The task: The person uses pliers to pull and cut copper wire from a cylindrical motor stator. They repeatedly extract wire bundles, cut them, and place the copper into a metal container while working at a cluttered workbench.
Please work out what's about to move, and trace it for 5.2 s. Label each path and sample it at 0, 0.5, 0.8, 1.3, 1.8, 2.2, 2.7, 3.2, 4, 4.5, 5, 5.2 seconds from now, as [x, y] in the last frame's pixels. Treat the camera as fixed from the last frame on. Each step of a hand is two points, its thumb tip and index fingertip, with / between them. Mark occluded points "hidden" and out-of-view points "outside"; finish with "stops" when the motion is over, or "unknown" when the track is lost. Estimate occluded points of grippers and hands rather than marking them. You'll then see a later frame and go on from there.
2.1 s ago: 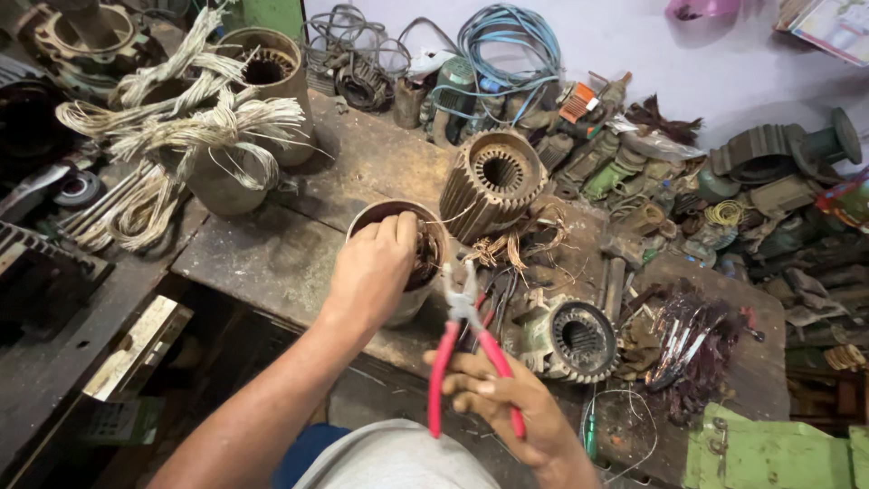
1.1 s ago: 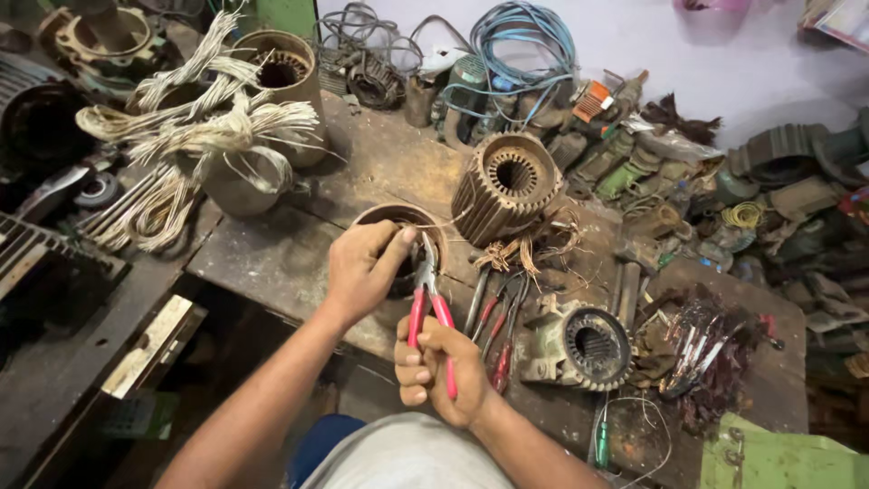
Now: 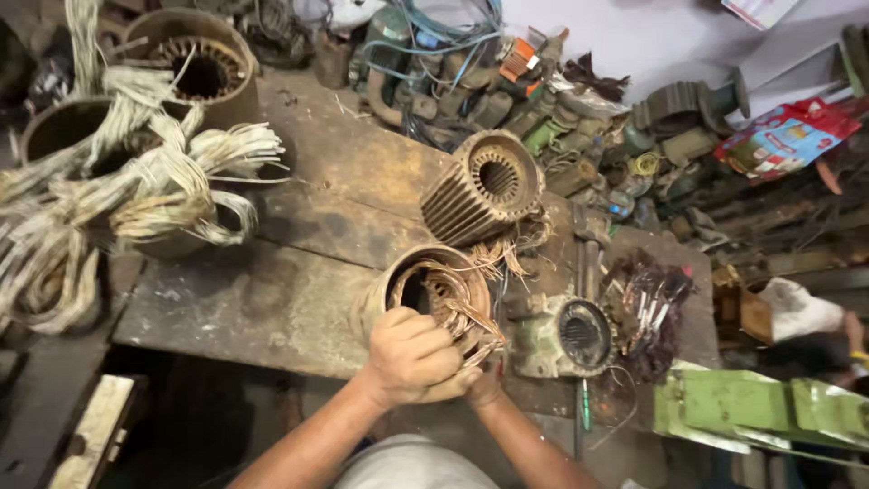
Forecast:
red-handled pliers: [504, 358] [498, 368] [498, 374] [468, 359] [518, 318] [526, 349] [478, 360] [479, 359] [474, 387] [492, 347] [481, 364] [492, 380]
smooth cylindrical motor stator: [426, 302] [459, 309] [453, 312] [456, 326] [468, 360] [430, 326] [415, 321] [422, 303] [435, 288] [437, 298] [426, 290] [415, 291]
tangled copper wire bundle: [468, 326] [464, 289] [473, 276] [487, 254] [500, 234] [483, 265] [463, 304] [476, 288] [474, 295] [470, 279] [474, 281] [477, 290]
left hand: [479, 373]/[456, 360] [467, 325]/[450, 316] [525, 296]/[478, 309] [491, 314]/[463, 325] [465, 308]/[462, 321] [432, 186]/[453, 227] [523, 291]/[499, 276] [490, 280]/[482, 246] [480, 256]/[478, 229] [476, 226]/[453, 216] [478, 230]/[457, 208] [471, 229]/[449, 214]
right hand: [450, 356]/[456, 335] [502, 421]/[472, 382] [521, 408]/[512, 412] [461, 400]/[468, 391] [522, 360]/[526, 320] [521, 386]/[528, 338] [464, 397]/[503, 335] [478, 392]/[511, 383] [465, 399]/[462, 381] [496, 391]/[516, 329] [488, 409]/[519, 402] [503, 422]/[501, 409]

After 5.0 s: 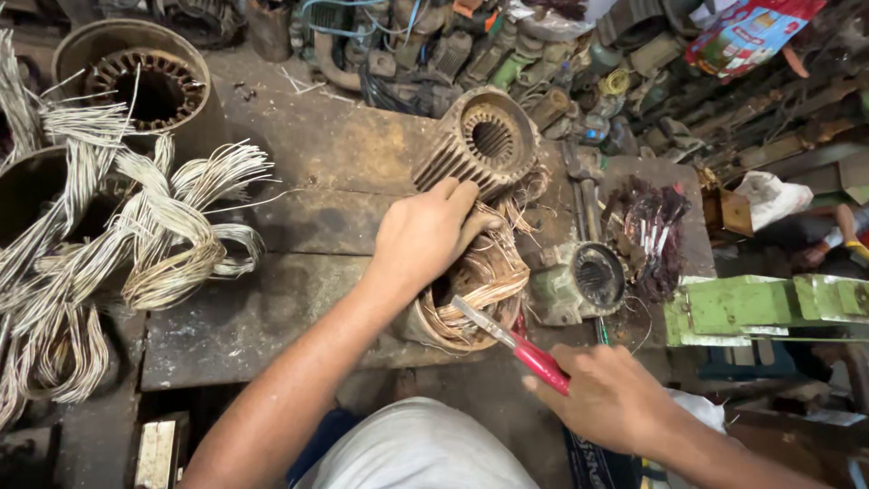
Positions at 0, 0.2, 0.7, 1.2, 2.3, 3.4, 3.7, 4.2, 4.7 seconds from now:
red-handled pliers: [516, 345] [521, 350] [513, 338] [560, 368] [588, 379] [565, 354] [546, 344] [535, 343] [521, 343]
smooth cylindrical motor stator: [460, 296] [448, 299] [508, 303] [506, 327] [506, 327] [469, 313] [454, 323] [464, 314] [465, 311]
tangled copper wire bundle: [492, 265] [491, 268] [504, 269] [594, 255] [541, 235] stops
left hand: [498, 221]/[469, 200] [489, 220]/[461, 207] [508, 248]/[499, 209] [609, 281]/[609, 267] [593, 270]/[599, 243] [460, 309]/[467, 257] [477, 273]/[460, 223] [477, 211]/[448, 194] [468, 211]/[447, 196]
right hand: [535, 388]/[561, 373] [541, 388]/[536, 376] [510, 367]/[496, 366] [571, 392]/[549, 394] [595, 394]/[574, 379] [589, 394]/[587, 362] [572, 365]/[570, 373] [553, 365]/[568, 367] [527, 368]/[542, 374]

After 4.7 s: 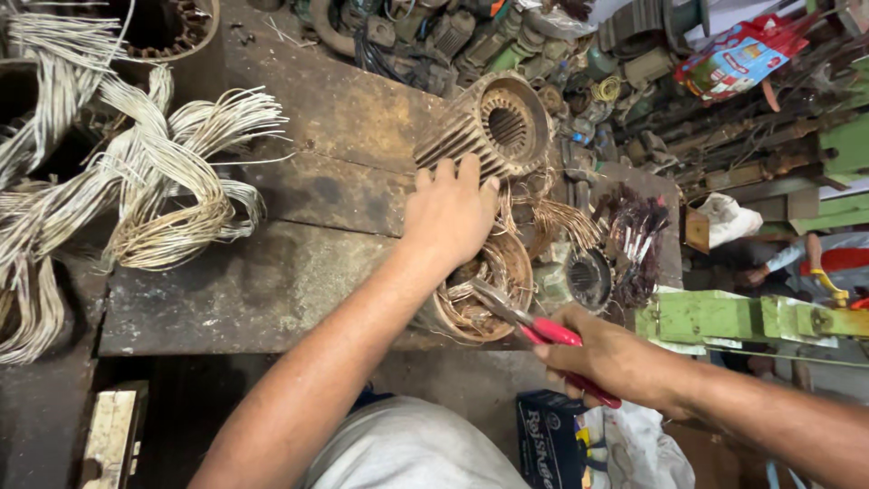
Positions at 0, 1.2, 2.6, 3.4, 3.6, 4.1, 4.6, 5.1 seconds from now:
red-handled pliers: [532, 327] [508, 316] [511, 354] [542, 356] [540, 353] [549, 351] [507, 319] [545, 365]
smooth cylindrical motor stator: [475, 289] [471, 284] [459, 294] [478, 295] [476, 292] [481, 297] [474, 267] [519, 323]
left hand: [493, 186]/[470, 168] [485, 184]/[465, 169] [498, 200]/[482, 175] [512, 203]/[497, 173] [512, 201]/[496, 170] [504, 200]/[492, 173] [502, 172]/[481, 148] [558, 288]/[538, 260]
right hand: [537, 353]/[550, 360] [517, 367]/[514, 345] [516, 410]/[486, 403] [555, 397]/[506, 372] [556, 400]/[531, 395] [550, 374]/[555, 358] [508, 389]/[515, 343] [577, 393]/[519, 384]

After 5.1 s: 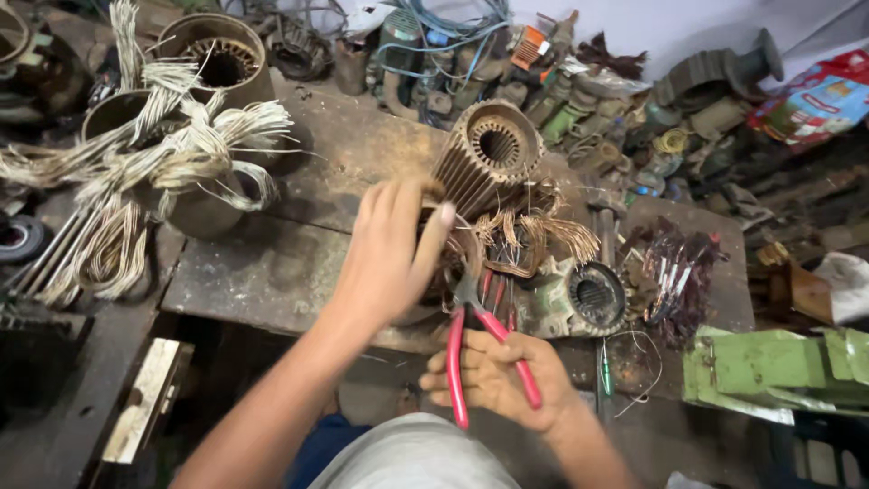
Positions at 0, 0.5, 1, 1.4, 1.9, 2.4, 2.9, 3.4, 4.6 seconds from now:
red-handled pliers: [474, 323] [456, 279] [469, 309] [442, 324] [549, 358] [570, 360] [545, 356] [516, 336] [450, 303]
smooth cylindrical motor stator: [434, 268] [440, 248] [440, 248] [442, 259] [438, 271] [438, 271] [438, 271] [413, 264] [402, 258]
long looped copper wire bundle: hidden [420, 251] [435, 259] [443, 243] [430, 255] [415, 176] [455, 204] [454, 181] [446, 231]
left hand: [444, 216]/[433, 195] [525, 374]/[505, 361] [487, 346]/[482, 306] [473, 259]/[443, 281] [402, 229]/[404, 282] [446, 178]/[448, 173] [463, 218]/[443, 230] [479, 209]/[484, 208] [470, 164]/[455, 192]
right hand: [504, 352]/[449, 342] [439, 385]/[421, 360] [483, 333]/[450, 345] [438, 348]/[427, 339] [567, 396]/[527, 356] [573, 398]/[548, 362] [549, 391]/[525, 352] [519, 366]/[532, 311] [460, 333]/[479, 300]

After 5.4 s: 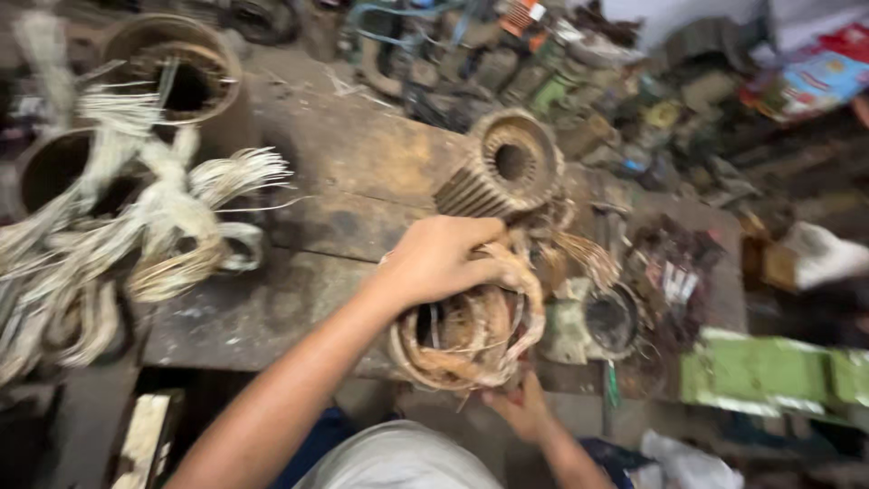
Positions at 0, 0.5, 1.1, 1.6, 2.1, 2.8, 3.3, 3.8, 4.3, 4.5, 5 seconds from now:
red-handled pliers: [505, 384] [526, 372] [521, 349] [542, 390] [489, 337] [483, 323] stops
smooth cylindrical motor stator: [454, 326] [461, 332] [460, 320] [482, 340] stops
long looped copper wire bundle: [513, 306] [509, 290] [496, 290] [572, 290] [639, 314] [719, 343] [778, 360] [812, 479] [687, 410] [655, 337] [563, 321]
left hand: [515, 260]/[496, 244] [514, 223]/[470, 216] [513, 223]/[477, 214] [560, 200]/[552, 200] unknown
right hand: [493, 386]/[491, 362] [532, 406]/[539, 334] [507, 362]/[510, 361] [542, 407]/[528, 377] [500, 313]/[487, 296] [781, 369]/[789, 353] [759, 437]/[804, 379] outside [705, 401]/[660, 388] [677, 368]/[645, 355] [563, 375]/[584, 344]

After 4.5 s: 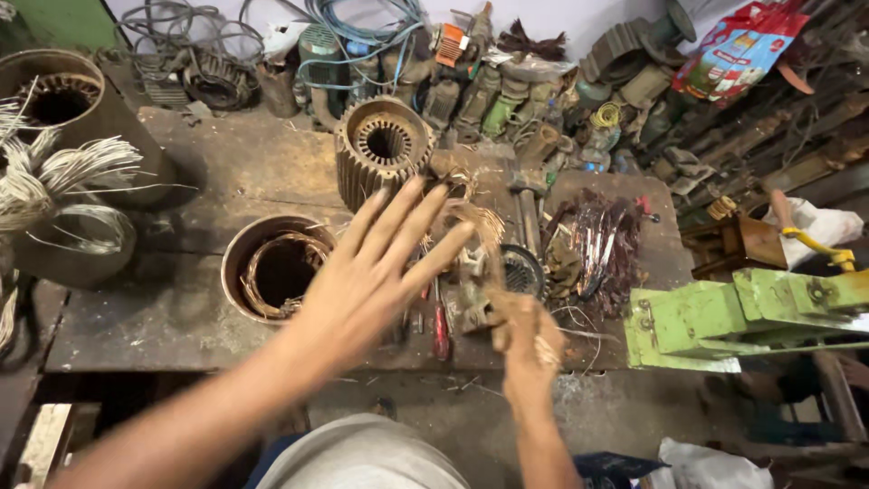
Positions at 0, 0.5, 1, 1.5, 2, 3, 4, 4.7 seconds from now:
smooth cylindrical motor stator: [281, 272] [281, 272] [281, 272] [260, 276] [231, 241] [214, 275] stops
long looped copper wire bundle: [500, 278] [420, 281] [453, 281] [469, 312] [453, 331] [439, 432] [379, 329] [357, 249]
left hand: [433, 298]/[462, 233] [434, 293]/[441, 286] [437, 321]/[413, 297] [339, 297]/[298, 275] [248, 261]/[235, 242] [367, 467]/[413, 423] [379, 326]/[389, 331] [378, 291]/[355, 267]
right hand: [522, 304]/[498, 300] [430, 338]/[444, 302] [490, 317]/[488, 297] [516, 338]/[506, 323] [493, 345]/[486, 334] [463, 436]/[452, 414] [385, 379]/[407, 347] [442, 235]/[443, 218]

